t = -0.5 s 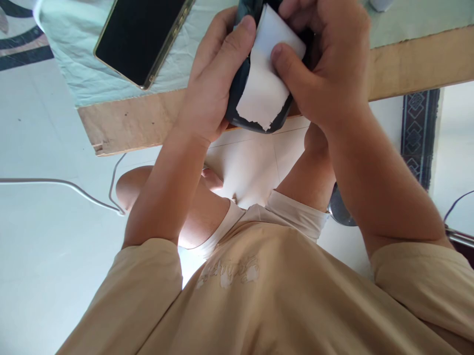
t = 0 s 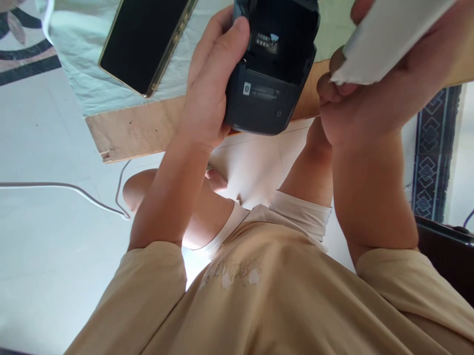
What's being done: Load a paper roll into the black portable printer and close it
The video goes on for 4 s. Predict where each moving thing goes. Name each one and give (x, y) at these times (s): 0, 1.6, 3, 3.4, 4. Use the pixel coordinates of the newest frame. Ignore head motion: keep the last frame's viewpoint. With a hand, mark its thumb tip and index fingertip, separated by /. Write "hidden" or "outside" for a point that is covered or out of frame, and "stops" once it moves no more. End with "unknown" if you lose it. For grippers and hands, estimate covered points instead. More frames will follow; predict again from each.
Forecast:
black portable printer: (271, 61) (267, 50) (265, 57) stops
white paper roll with wide black core: (396, 30) (335, 14) stops
left hand: (239, 3)/(258, 17) (245, 11)/(261, 7) (244, 15)/(258, 12) (241, 30)/(260, 21) (238, 10)/(247, 9)

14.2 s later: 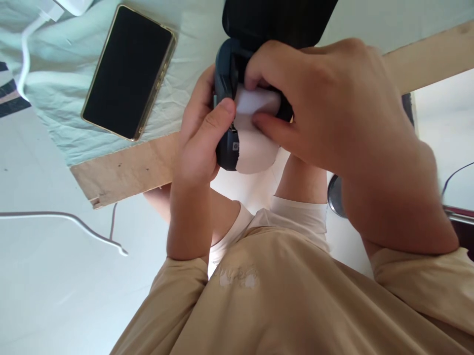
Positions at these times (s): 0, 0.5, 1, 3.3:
black portable printer: (248, 104) (239, 99) (241, 95) (237, 96)
white paper roll with wide black core: hidden (285, 60) (285, 60) (314, 122)
white paper roll with narrow core: (258, 105) (413, 59) (400, 21) (355, 32)
left hand: (232, 100)/(251, 79) (203, 79)/(233, 73) (208, 81)/(236, 68) (208, 82)/(236, 61)
right hand: (261, 117)/(252, 98) (417, 50)/(377, 42) (365, 57)/(392, 16) (339, 109)/(319, 98)

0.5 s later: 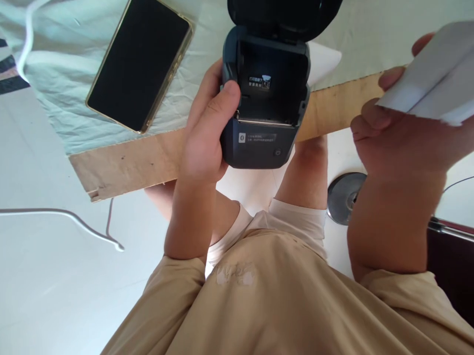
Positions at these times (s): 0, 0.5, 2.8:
white paper roll with wide black core: (321, 62) (321, 62) (335, 129)
white paper roll with narrow core: (437, 74) (423, 35) (385, 41)
left hand: (231, 74)/(261, 71) (236, 77)/(264, 66) (235, 78)/(266, 59)
right hand: (449, 64)/(404, 53) (385, 67)/(418, 29) (358, 118)/(337, 104)

